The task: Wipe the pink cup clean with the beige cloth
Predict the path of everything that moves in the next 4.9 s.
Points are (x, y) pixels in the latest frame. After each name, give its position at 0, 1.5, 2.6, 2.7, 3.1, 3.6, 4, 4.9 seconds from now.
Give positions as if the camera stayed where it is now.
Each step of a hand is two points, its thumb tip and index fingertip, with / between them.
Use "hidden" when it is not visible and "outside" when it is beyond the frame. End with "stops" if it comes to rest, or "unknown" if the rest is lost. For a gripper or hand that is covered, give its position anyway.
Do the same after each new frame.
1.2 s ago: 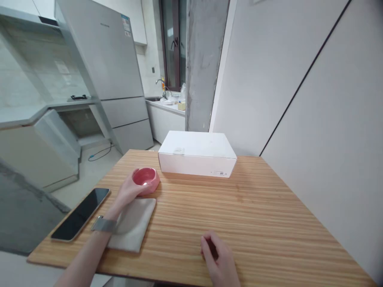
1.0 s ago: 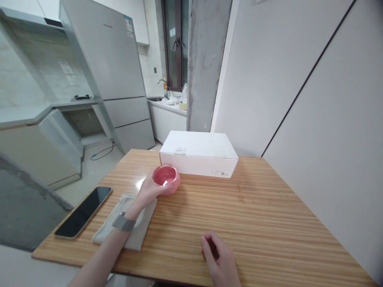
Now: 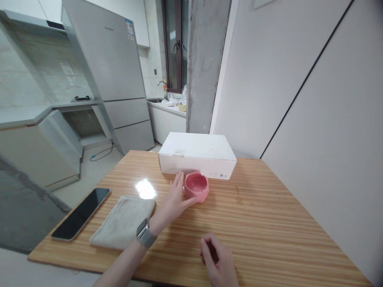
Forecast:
pink faceted cup: (196, 187) (196, 188) (197, 187) (196, 187) (195, 203) (193, 201) (192, 200) (195, 201)
beige cloth: (123, 222) (200, 243) (203, 177) (202, 177) (201, 189) (206, 188) (200, 195) (204, 194)
left hand: (197, 199)/(186, 174) outside/(226, 272) (205, 201)/(195, 171) (202, 194)/(195, 172) (193, 179)/(199, 184) unknown

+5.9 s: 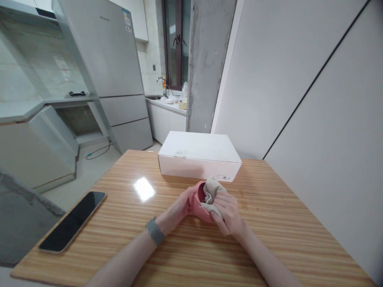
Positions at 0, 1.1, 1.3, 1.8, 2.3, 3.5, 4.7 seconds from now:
pink faceted cup: (204, 203) (198, 218) (198, 214) (201, 204) hidden (202, 203) (201, 202)
beige cloth: (212, 197) (208, 210) (208, 207) (212, 197) (209, 203) (210, 196) (210, 196)
left hand: (197, 186)/(207, 190) (197, 190)/(203, 201) (197, 191)/(201, 199) (196, 188)/(207, 192) unknown
right hand: (211, 211)/(211, 217) (210, 230)/(212, 238) (208, 228)/(211, 235) (209, 210)/(210, 219) (209, 221)/(212, 229) (209, 211)/(209, 219) (207, 211)/(207, 219)

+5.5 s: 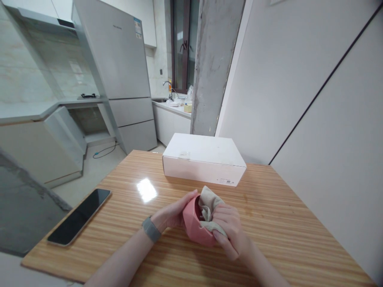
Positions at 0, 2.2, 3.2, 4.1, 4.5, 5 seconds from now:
pink faceted cup: (199, 221) (204, 199) (206, 198) (207, 203) (214, 197) (209, 203)
beige cloth: (210, 210) (214, 195) (217, 199) (213, 212) (219, 207) (211, 212)
left hand: (196, 191)/(205, 207) (201, 192)/(208, 187) (200, 189)/(206, 192) (196, 187)/(208, 193) (212, 207)/(216, 196) (201, 191)/(207, 201)
right hand: (213, 231)/(214, 240) (207, 205)/(199, 201) (207, 206)/(202, 195) (209, 212)/(212, 224) (218, 202)/(219, 216) (210, 208)/(212, 218)

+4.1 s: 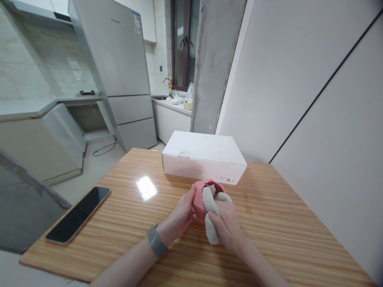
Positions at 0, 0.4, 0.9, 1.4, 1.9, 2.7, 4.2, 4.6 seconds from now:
pink faceted cup: (207, 202) (214, 196) (209, 202) (213, 200) (210, 194) (206, 199) (209, 194) (207, 198)
beige cloth: (214, 211) (219, 206) (211, 211) (222, 203) (217, 199) (211, 209) hidden (215, 204)
left hand: (196, 186)/(208, 192) (212, 206)/(217, 194) (201, 189)/(207, 199) (214, 203)/(217, 201) (208, 196)/(213, 189) (195, 185)/(206, 193) (208, 200)/(213, 191) (203, 190)/(208, 196)
right hand: (210, 211)/(212, 223) (219, 201)/(219, 215) (210, 207)/(212, 217) (224, 195)/(223, 204) (210, 198)/(210, 195) (212, 216)/(210, 216) unknown

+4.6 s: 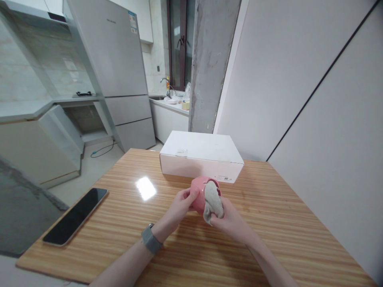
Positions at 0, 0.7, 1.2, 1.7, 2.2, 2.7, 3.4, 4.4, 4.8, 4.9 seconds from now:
pink faceted cup: (204, 196) (205, 191) (201, 197) (195, 196) (187, 189) (197, 203) (200, 205) (204, 209) (204, 197) (207, 202)
beige cloth: (212, 202) (216, 199) (208, 203) (217, 196) (224, 183) (218, 187) (216, 192) (216, 187) (221, 187) (221, 188)
left hand: (200, 189)/(205, 194) (203, 194)/(208, 189) (195, 184)/(201, 192) (189, 181)/(196, 187) (177, 174)/(189, 176) (186, 181)/(197, 185) (189, 184)/(199, 192) (194, 187)/(205, 193) (194, 187)/(202, 188) (197, 191)/(207, 194)
right hand: (212, 218)/(211, 215) (214, 211)/(209, 203) (214, 223)/(210, 221) (221, 190)/(220, 196) (224, 189)/(224, 180) (217, 189)/(211, 186) (217, 186)/(209, 183) (220, 185)/(212, 184) (220, 186)/(214, 181) (222, 184)/(215, 182)

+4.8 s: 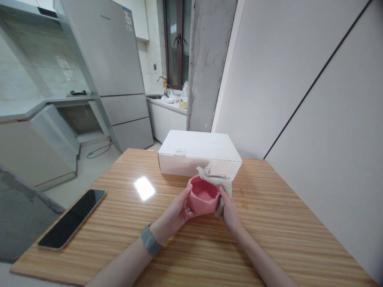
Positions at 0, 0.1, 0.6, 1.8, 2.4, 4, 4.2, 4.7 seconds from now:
pink faceted cup: (203, 196) (206, 201) (205, 208) (203, 200) (210, 210) (209, 204) (206, 199) (209, 205)
left hand: (192, 186)/(201, 187) (195, 190)/(205, 193) (194, 188)/(205, 194) (192, 186)/(201, 193) (195, 192)/(203, 205) (196, 192)/(206, 196) (195, 190)/(204, 191) (195, 189)/(210, 201)

